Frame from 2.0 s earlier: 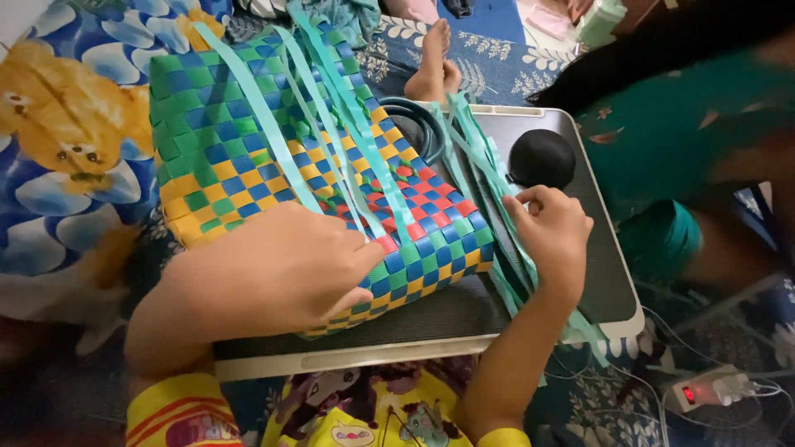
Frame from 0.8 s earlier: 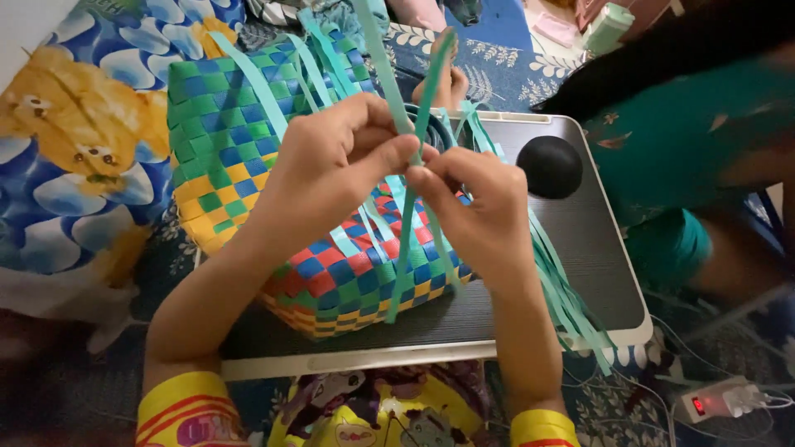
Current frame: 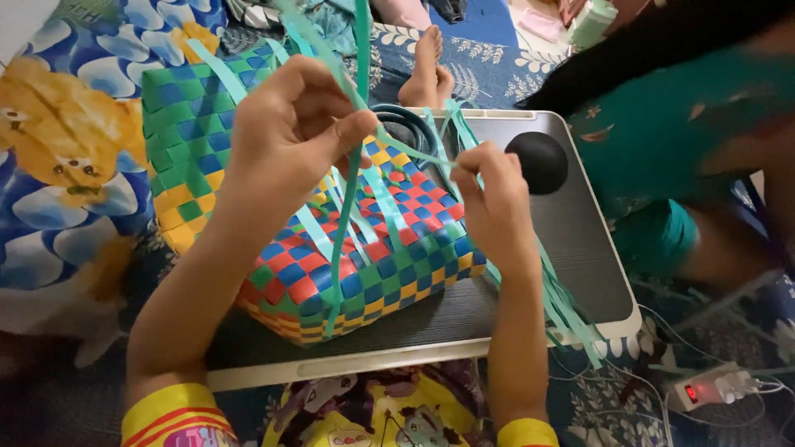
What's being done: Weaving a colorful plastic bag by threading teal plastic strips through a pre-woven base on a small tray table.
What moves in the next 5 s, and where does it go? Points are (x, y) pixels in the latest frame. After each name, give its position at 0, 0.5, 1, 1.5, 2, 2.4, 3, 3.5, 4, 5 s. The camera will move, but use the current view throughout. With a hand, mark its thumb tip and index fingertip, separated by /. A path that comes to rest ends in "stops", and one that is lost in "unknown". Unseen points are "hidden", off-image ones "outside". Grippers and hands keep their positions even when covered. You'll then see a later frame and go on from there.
thin pale teal plastic strip: (366, 118) (315, 90) (264, 55) (324, 98) (340, 98) (335, 106) (331, 81) (333, 86) (336, 94) (376, 104)
dark teal plastic strip: (358, 143) (268, 155) (205, 135) (247, 133) (247, 135) (246, 144) (261, 132) (269, 116) (277, 128) (100, 101)
left hand: (375, 119)/(346, 109) (284, 50)/(260, 35) outside (284, 42)/(279, 31) (281, 36)/(272, 14) (280, 37)/(268, 14) (294, 41)/(282, 32) (300, 41)/(285, 30) (316, 53)/(299, 43) (83, 20)/(131, 36)
right hand: (463, 170)/(459, 179) (436, 182)/(443, 190) (456, 184)/(461, 149) (412, 180)/(419, 187) (415, 168)/(430, 188) (422, 192)/(408, 181) (393, 196)/(404, 205) (398, 207)/(418, 211) (400, 197)/(395, 202) (428, 161)/(422, 160)

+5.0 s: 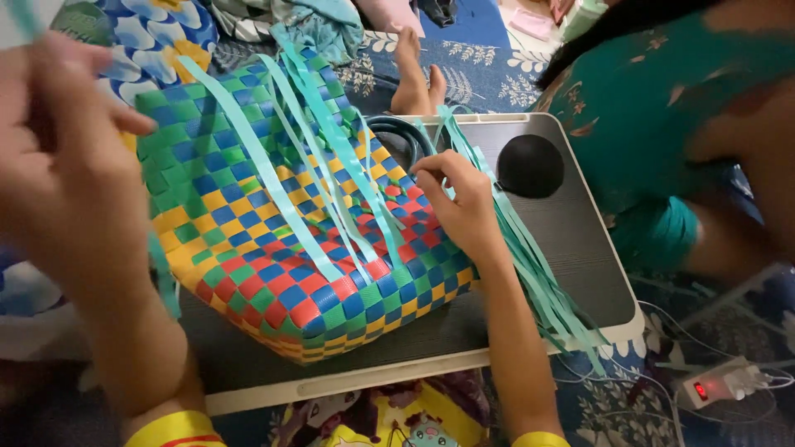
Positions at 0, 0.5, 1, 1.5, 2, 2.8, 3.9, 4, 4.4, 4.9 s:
dark teal plastic strip: (81, 137) (369, 124) (319, 142) (332, 117) (316, 115) (351, 130) (349, 129) (351, 132) (388, 109) (382, 117)
left hand: (59, 58)/(111, 69) (366, 132)/(396, 144) (333, 117)/(335, 123) (334, 97)/(333, 132) (279, 64)/(303, 88) (331, 100)/(303, 140) (322, 93)/(289, 133) (324, 94)/(292, 132) (374, 55)/(346, 82) (372, 73)/(347, 97)
right hand: (420, 173)/(414, 172) (364, 261)/(333, 237) (330, 285)/(329, 279) (419, 209)/(412, 208) (424, 210)/(418, 206) (432, 207)/(434, 214) (434, 217)/(442, 226) (432, 215)/(438, 226) (439, 210)/(461, 221) (434, 215)/(444, 227)

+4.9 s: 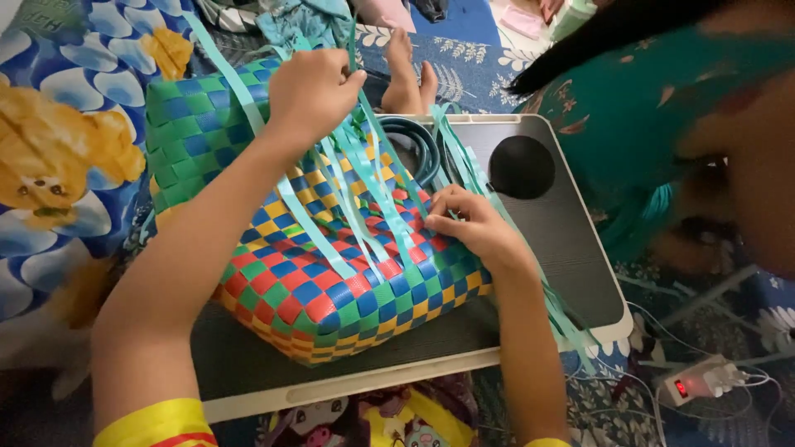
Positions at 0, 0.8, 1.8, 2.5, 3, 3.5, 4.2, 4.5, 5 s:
dark teal plastic strip: (371, 117) (377, 123) (390, 117) (390, 121) (387, 130) (390, 154) stops
wide light teal plastic strip: hidden hidden hidden hidden hidden hidden (454, 146) (459, 152) (497, 154)
left hand: (361, 69)/(335, 95) (374, 94)/(351, 110) (377, 80)/(368, 110) (372, 80)/(361, 109) (372, 86)/(356, 104) (375, 89)/(349, 113) (105, 93)/(141, 125) (126, 184)/(160, 217) (160, 210)/(185, 217)
right hand: (425, 219)/(435, 231) (426, 234)/(418, 195) (425, 208)/(430, 206) (428, 219)/(436, 218) (429, 230)/(436, 229) (439, 202)/(430, 191) (457, 217)/(462, 209) (468, 196)/(474, 193) (512, 202)/(520, 195)

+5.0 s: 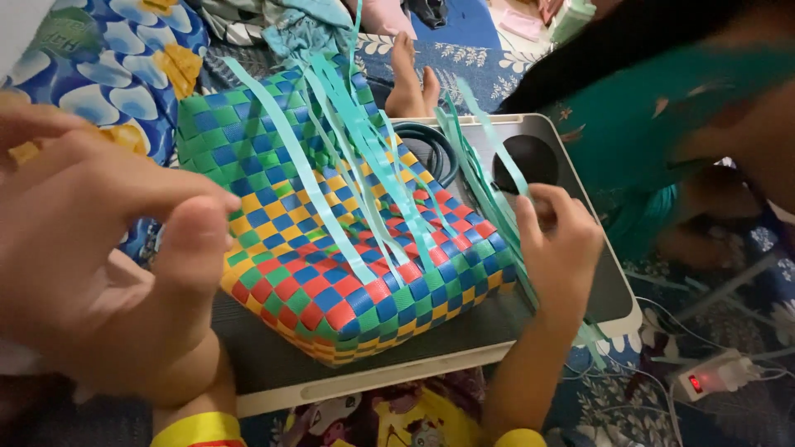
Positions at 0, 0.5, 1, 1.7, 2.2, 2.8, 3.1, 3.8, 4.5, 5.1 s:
wide light teal plastic strip: (503, 155) (422, 238) (361, 315) (309, 252) (224, 194) (295, 139) (308, 168) (297, 183) (263, 158) (263, 158)
left hand: (209, 209)/(223, 218) (389, 269)/(420, 270) (347, 298)/(342, 310) (236, 257)/(217, 197) (48, 98)/(64, 49) (180, 56)/(204, 34) (300, 112)/(279, 97) (322, 202)/(272, 182) (293, 213)/(270, 152) (256, 237)/(217, 153)
right hand: (520, 200)/(528, 194) (469, 311)/(477, 290) (389, 391)/(425, 323) (480, 406)/(478, 373) (406, 331)/(408, 315) (336, 234)/(341, 242) (328, 219)/(328, 228) (332, 258)/(340, 251) (472, 233)/(471, 234) (523, 251)/(526, 252)

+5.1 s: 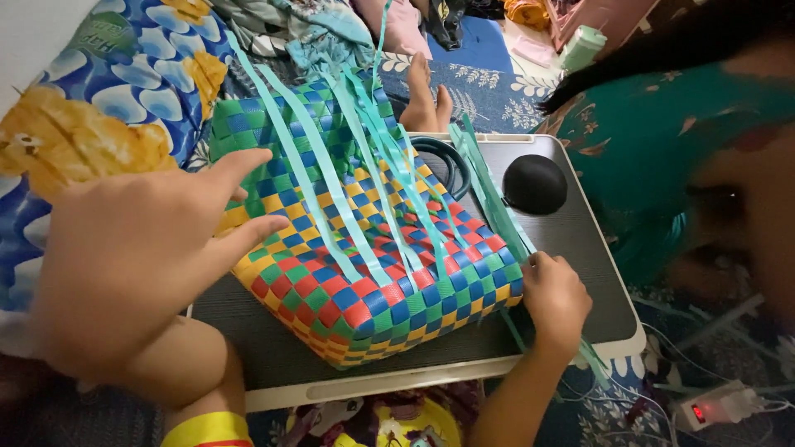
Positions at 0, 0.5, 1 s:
light teal plastic strip: (515, 226) (523, 209) (526, 184)
left hand: (277, 235)/(247, 155) (287, 231)/(265, 156) (332, 243)/(320, 149)
right hand: (528, 267)/(530, 269) (547, 261)/(543, 261) (540, 276)/(542, 272)

